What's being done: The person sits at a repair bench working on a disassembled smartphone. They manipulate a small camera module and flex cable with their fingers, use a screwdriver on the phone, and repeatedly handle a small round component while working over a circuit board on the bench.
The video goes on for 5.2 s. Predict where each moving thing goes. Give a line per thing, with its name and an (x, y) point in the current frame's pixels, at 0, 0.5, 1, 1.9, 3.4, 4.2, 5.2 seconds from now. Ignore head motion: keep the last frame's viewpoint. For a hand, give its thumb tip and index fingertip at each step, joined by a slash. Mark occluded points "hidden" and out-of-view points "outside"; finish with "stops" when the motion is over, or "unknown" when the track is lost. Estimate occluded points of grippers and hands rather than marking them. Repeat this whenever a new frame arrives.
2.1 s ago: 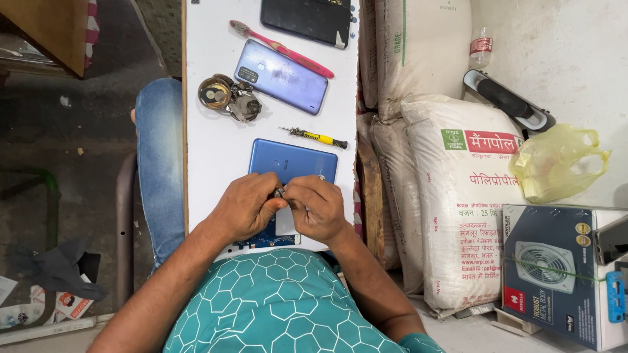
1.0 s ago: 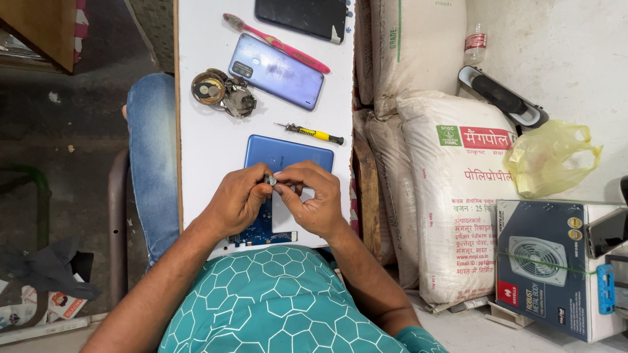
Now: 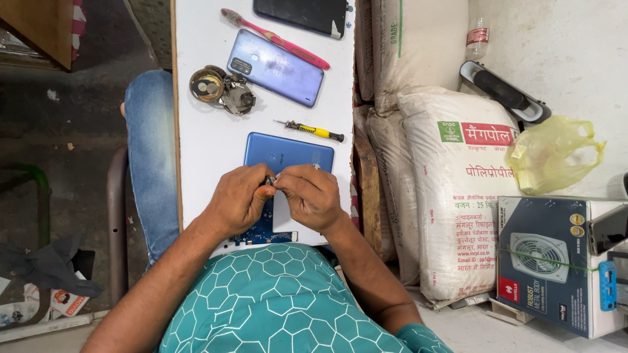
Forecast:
yellow and black screwdriver: (312, 130) (310, 129) (328, 121) (307, 178) (309, 173) (294, 180) (319, 162)
small round metal component: (271, 179) (259, 168) (265, 164) (249, 148) (252, 148) (255, 150) (259, 150)
left hand: (275, 191)/(267, 190) (255, 173)/(262, 180) (268, 173)/(276, 161) (246, 150)/(261, 146) (251, 154)/(266, 149) (256, 157)/(269, 150) (258, 158)/(270, 151)
right hand: (274, 183)/(279, 183) (318, 137)/(318, 124) (338, 128)/(331, 114) (299, 176)/(294, 163) (299, 169)/(297, 161) (280, 173)/(282, 165) (307, 158)/(305, 156)

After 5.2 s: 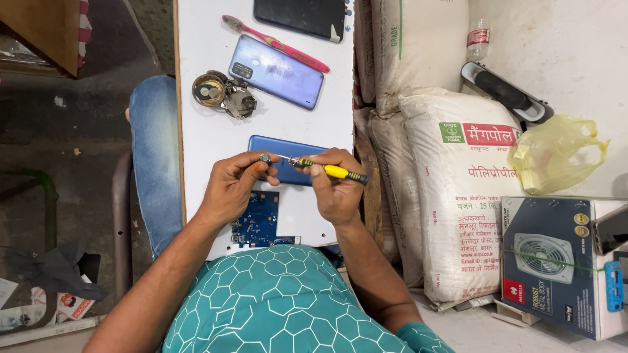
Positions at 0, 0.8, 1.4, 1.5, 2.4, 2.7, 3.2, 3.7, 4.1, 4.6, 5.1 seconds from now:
yellow and black screwdriver: (327, 170) (321, 169) (345, 157) (346, 158) (350, 149) (346, 147) (330, 121) (319, 119) (302, 137) stops
small round metal component: (266, 158) (271, 163) (275, 163) (274, 162) (269, 157) (250, 149) (248, 149) (250, 152) (244, 154) (256, 166) (254, 179)
left hand: (265, 166)/(277, 159) (272, 171)/(281, 161) (274, 171)/(284, 165) (273, 168)/(284, 162) (269, 163)/(282, 161) (250, 154)/(260, 146) (248, 156)/(259, 145) (250, 156)/(256, 141) (243, 156)/(251, 152) (257, 172)/(261, 157) (259, 186)/(268, 157)
right hand: (315, 166)/(313, 163) (306, 167)/(305, 165) (331, 155)/(329, 155) (331, 157)/(328, 157) (362, 157)/(344, 143) (351, 150)/(344, 142) (331, 132)/(324, 125) (322, 132)/(320, 123) (336, 137)/(335, 130) (301, 164)/(300, 156) (264, 189)/(262, 177)

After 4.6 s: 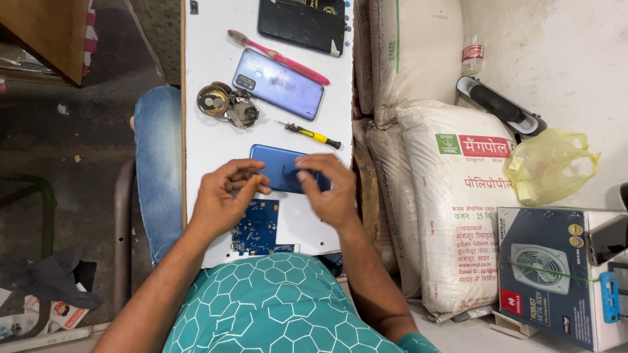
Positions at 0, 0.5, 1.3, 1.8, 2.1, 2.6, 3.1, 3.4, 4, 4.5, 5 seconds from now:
small round metal component: (257, 176) (256, 187) (251, 213) (248, 222) (242, 221) (238, 229) (173, 219) (90, 219) (80, 233) (100, 245) (127, 261)
blue circuit board: (255, 227) (255, 227) (255, 227) (255, 227) (255, 227) (255, 227) (255, 227) (255, 227) (227, 264) (208, 249) (194, 253)
left hand: (258, 181)/(263, 166) (260, 194)/(269, 167) (248, 222)/(250, 205) (245, 225)/(250, 212) (240, 224)/(242, 209) (236, 229)/(238, 217) (171, 228)/(170, 210) (90, 224)/(90, 216) (80, 239)/(77, 230) (108, 253)/(92, 237) (126, 268)/(127, 249)
right hand: (300, 173)/(300, 166) (265, 197)/(264, 186) (256, 220)/(254, 212) (251, 233)/(249, 220) (244, 229)/(240, 219) (235, 238)/(233, 227) (230, 255)/(234, 246) (258, 240)/(261, 233) (196, 339)/(196, 295) (178, 312)/(174, 273) (165, 310)/(162, 271)

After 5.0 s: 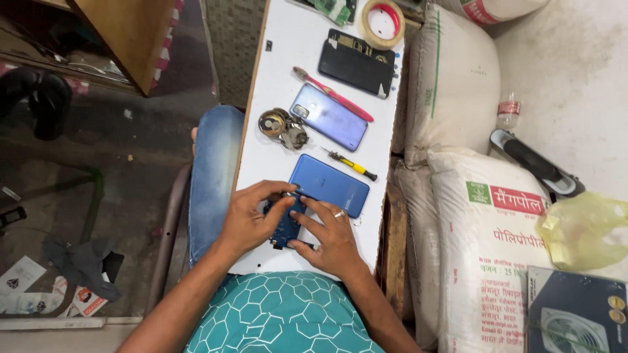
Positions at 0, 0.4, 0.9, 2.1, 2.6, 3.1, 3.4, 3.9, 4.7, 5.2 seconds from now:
small round metal component: (290, 195) (275, 194) (297, 195) (302, 193) (312, 198) (309, 201) (307, 205) (305, 201) (308, 207) (306, 200)
blue circuit board: (286, 224) (269, 229) (279, 206) stops
left hand: (289, 200)/(293, 187) (276, 199)/(280, 190) (289, 204)/(295, 178) (302, 207)/(299, 192) (308, 206)/(303, 195) (304, 206)/(310, 199) (303, 203)/(306, 211) (301, 204)/(305, 197) (308, 214)/(310, 205) (306, 210)/(305, 198)
right hand: (290, 246)/(294, 216) (276, 243)/(279, 213) (305, 207)/(303, 185) (303, 207)/(303, 191) (309, 206)/(316, 192) (307, 209)/(308, 195) (308, 208)/(308, 199) (312, 204)/(313, 199) (313, 199)/(314, 197) (313, 196)/(310, 192)

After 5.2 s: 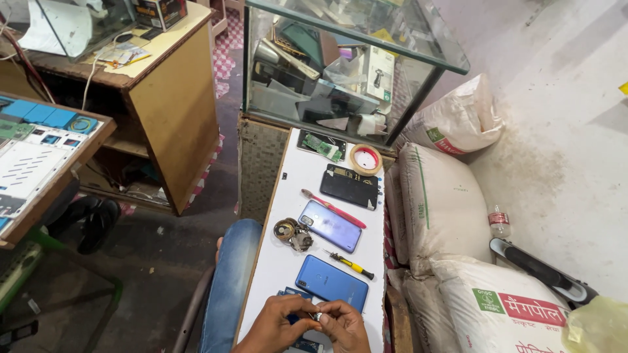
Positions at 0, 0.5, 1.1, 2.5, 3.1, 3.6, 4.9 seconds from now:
right hand: (324, 313)/(322, 310) (325, 314)/(324, 309) (324, 312)/(329, 315) stops

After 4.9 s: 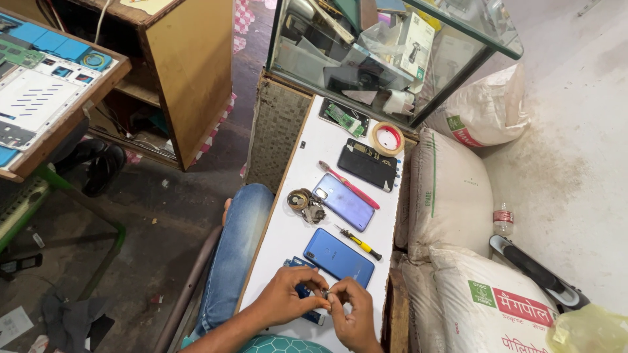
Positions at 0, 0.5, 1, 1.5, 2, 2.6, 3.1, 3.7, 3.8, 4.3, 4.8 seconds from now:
small round metal component: (326, 293) (327, 290) (327, 294) (324, 294) (326, 298) (322, 290) (309, 309) (311, 309) (312, 310) (307, 304) (304, 304)
left hand: (326, 304)/(324, 290) (328, 299)/(328, 291) (321, 302)/(328, 292) (323, 301)/(323, 289) (320, 305)/(327, 295) (316, 295)/(318, 283) (304, 315)/(309, 299) (307, 315)/(309, 299) (306, 314)/(308, 297) stops
right hand: (330, 294)/(332, 297) (330, 291)/(330, 290) (327, 290)/(326, 298) (327, 294)/(326, 296) (327, 295)/(326, 301) (324, 292)/(325, 293) (315, 309)/(315, 310) (315, 310)/(314, 315) (315, 311)/(314, 315) (311, 308)/(314, 299) (315, 307)/(320, 304)

